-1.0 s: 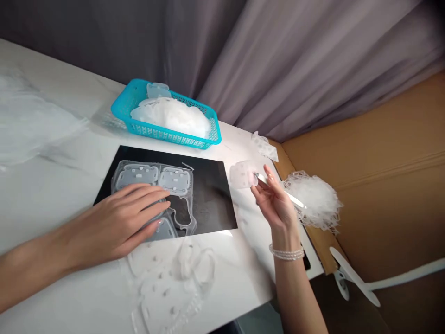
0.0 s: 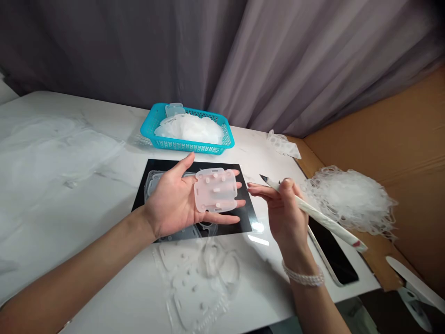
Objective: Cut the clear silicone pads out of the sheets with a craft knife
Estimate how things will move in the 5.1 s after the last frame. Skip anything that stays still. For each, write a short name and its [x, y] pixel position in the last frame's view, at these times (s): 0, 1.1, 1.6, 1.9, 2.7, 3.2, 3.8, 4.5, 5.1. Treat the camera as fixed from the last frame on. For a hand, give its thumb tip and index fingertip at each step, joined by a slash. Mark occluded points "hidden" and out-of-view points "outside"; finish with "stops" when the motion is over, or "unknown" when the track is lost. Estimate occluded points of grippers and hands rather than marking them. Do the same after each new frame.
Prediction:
white craft knife: [313, 212] [298, 221] [283, 217] [285, 194] [235, 228] [250, 268] [220, 182] [215, 188] [243, 179]
clear silicone sheet: [191, 260] [191, 260] [191, 260] [191, 260] [191, 260] [191, 260] [191, 260] [183, 254] [183, 247]
clear silicone pad: [216, 190] [221, 200] [222, 204] [234, 180] hidden hidden hidden hidden hidden
clear silicone pad: [192, 184] [192, 184] [192, 184] [192, 184] [192, 184] [192, 184] [192, 184] [199, 178] [201, 179]
clear silicone pad: [155, 183] [155, 183] [155, 183] [155, 183] hidden hidden hidden [168, 184] [177, 187]
clear silicone pad: hidden hidden hidden hidden [168, 211] [168, 211] [168, 211] [174, 209] [179, 211]
left hand: [196, 153]/[236, 172] [208, 174]/[233, 183] [207, 171]/[230, 182] [204, 171]/[208, 172] [167, 185]/[175, 174] [175, 174]/[179, 166] [175, 165]/[179, 160] [203, 283]/[199, 257] [181, 197]/[185, 177]
right hand: [284, 179]/[281, 197] [261, 187]/[276, 204] [241, 195]/[261, 204] [244, 169]/[263, 180] [215, 208]/[226, 212] [230, 232]/[242, 243] [218, 174]/[220, 173] [219, 176]/[213, 177] [222, 164]/[214, 167]

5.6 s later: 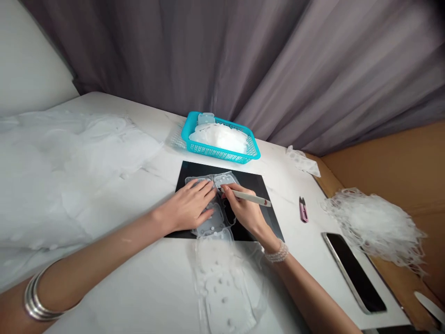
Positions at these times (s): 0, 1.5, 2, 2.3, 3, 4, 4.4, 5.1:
white craft knife: [246, 197] [222, 211] [305, 183] [336, 199] [336, 200] [344, 207] [352, 209] [321, 200]
clear silicone sheet: [219, 246] [217, 246] [217, 245] [213, 239] [239, 251] stops
clear silicone pad: [225, 181] [232, 179] [271, 171] [304, 182] [308, 188] [302, 186] [291, 195] [290, 195]
clear silicone pad: [211, 220] [209, 222] [210, 219] [216, 213] [222, 219] stops
left hand: [214, 209]/[216, 191] [211, 207]/[218, 195] [210, 207]/[220, 191] [212, 199]/[218, 191] [276, 188]/[277, 188] [260, 171]/[255, 177] [254, 161]/[275, 186] [254, 166]/[273, 189]
right hand: [224, 186]/[221, 195] [218, 191]/[210, 191] [278, 174]/[278, 170] [316, 182]/[318, 177] [325, 180]/[309, 174] [343, 184]/[308, 179] [355, 186]/[318, 179] [323, 191]/[311, 187]

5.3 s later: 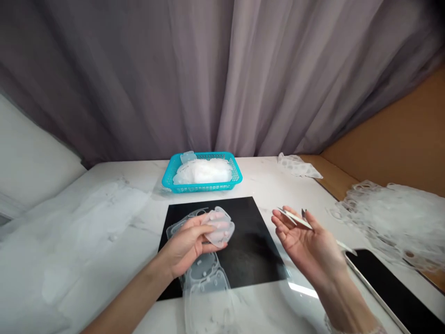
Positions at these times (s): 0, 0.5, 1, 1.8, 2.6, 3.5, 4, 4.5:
white craft knife: [309, 227] [302, 230] outside [382, 294] [232, 222] [214, 229] [216, 240] [228, 238]
clear silicone sheet: [207, 288] [207, 288] [206, 292] [250, 274] [243, 285] [235, 284] [233, 291] [238, 279]
clear silicone pad: hidden [192, 237] [195, 241] hidden [197, 227] [190, 224] [190, 225] [197, 221]
clear silicone pad: [203, 267] [203, 267] [202, 263] [224, 238] [225, 245] hidden hidden hidden
left hand: [219, 216]/[226, 210] [200, 161]/[202, 145] [188, 244]/[206, 234] [243, 200]/[253, 191] [208, 245]/[209, 228] [200, 251]/[203, 232] stops
right hand: [297, 211]/[287, 207] [284, 212]/[274, 216] outside [315, 248]/[315, 260] [207, 221]/[207, 219] [195, 224]/[197, 231] [199, 229]/[197, 233] unknown

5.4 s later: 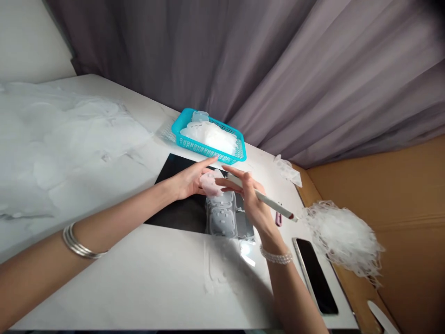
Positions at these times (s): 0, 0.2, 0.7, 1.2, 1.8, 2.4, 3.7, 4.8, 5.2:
white craft knife: [264, 198] [267, 187] [249, 194] [252, 186] [313, 201] [317, 193] [309, 177] [252, 210] [226, 187]
clear silicone sheet: [228, 232] [230, 231] [228, 234] [228, 237] [237, 230] [237, 230] [237, 230] [223, 226] [218, 231]
clear silicone pad: [211, 182] [214, 187] [212, 190] [235, 203] [241, 187] [245, 185] [220, 117] [212, 170] [209, 167]
left hand: [222, 160]/[223, 178] [225, 183]/[220, 181] [226, 186]/[218, 188] [247, 198]/[248, 201] [250, 178]/[251, 173] [242, 167]/[244, 160] [218, 124]/[221, 108] [201, 238]/[208, 221] [198, 238]/[205, 221]
right hand: [245, 171]/[227, 170] [245, 169]/[241, 179] [229, 183]/[241, 185] [240, 179]/[248, 182] [256, 181]/[284, 188] [261, 176]/[284, 181] [304, 149]/[278, 155] [230, 185]/[224, 187] [217, 177]/[220, 181]

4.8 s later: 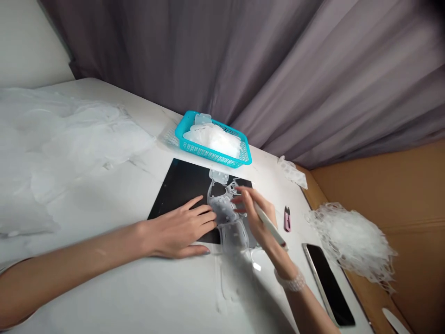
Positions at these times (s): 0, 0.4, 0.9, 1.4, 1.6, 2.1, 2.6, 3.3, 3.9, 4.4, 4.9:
white craft knife: [264, 218] [234, 192] [276, 146] [260, 218] [245, 227] [237, 234] [235, 245] [207, 253] [314, 228] [290, 245] [267, 214]
clear silicone sheet: [235, 237] [231, 243] [233, 239] [229, 236] [225, 226] [222, 217] [221, 215] [231, 212] [244, 231] [250, 239] [248, 241]
clear silicone pad: [219, 175] [216, 172] [242, 135] hidden hidden hidden hidden hidden hidden hidden hidden
clear silicone pad: [224, 209] [221, 209] [221, 207] [217, 206] [213, 202] [215, 202] [214, 204] [220, 200] [271, 207] [263, 209] [237, 211]
left hand: [210, 248]/[217, 229] [208, 248]/[214, 229] [208, 249]/[215, 228] [202, 236]/[212, 220] [201, 231]/[211, 215] [197, 227]/[208, 215] [196, 223]/[207, 213] [191, 228]/[202, 222] [185, 228]/[212, 216] [234, 179]/[233, 201] [235, 206]/[230, 206]
right hand: [240, 191]/[232, 193] [224, 182]/[227, 186] [252, 140]/[260, 144] [239, 193]/[233, 191] [223, 205]/[220, 201] [216, 214]/[210, 214] [215, 219]/[209, 222] [209, 213]/[202, 208] [283, 208]/[284, 204] [254, 210]/[248, 199] [241, 197]/[253, 199]

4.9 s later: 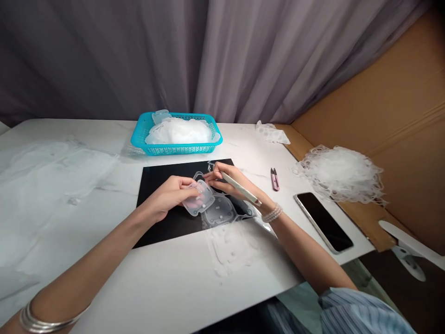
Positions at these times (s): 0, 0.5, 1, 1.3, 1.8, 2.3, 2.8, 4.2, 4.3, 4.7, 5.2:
white craft knife: [238, 186] [250, 182] [250, 186] [253, 182] [259, 205] [266, 184] [275, 170] [238, 208] [231, 213] [221, 214] [216, 217]
clear silicone sheet: [226, 218] [222, 209] [223, 212] [223, 212] [223, 212] [223, 212] [225, 209] [219, 196] [215, 193] [208, 193] [205, 195]
clear silicone pad: [199, 197] [192, 191] [193, 188] [197, 190] [201, 182] [207, 187] [168, 100] hidden hidden hidden hidden
left hand: [208, 191]/[206, 192] [200, 177]/[197, 179] [193, 175]/[197, 174] [194, 174]/[200, 178] [196, 175]/[207, 175] [203, 186]/[213, 179] [164, 122]/[172, 109] [192, 238]/[201, 215] [191, 239]/[201, 216] [191, 240]/[202, 219] [187, 239]/[200, 225]
right hand: [210, 180]/[222, 178] [230, 174]/[241, 174] [216, 178]/[230, 178] [214, 180]/[232, 179] [216, 177]/[237, 186] [221, 179]/[240, 178] [243, 154]/[250, 168] [206, 202]/[206, 211] [200, 206]/[201, 215] [195, 207]/[196, 214] [195, 208]/[196, 218]

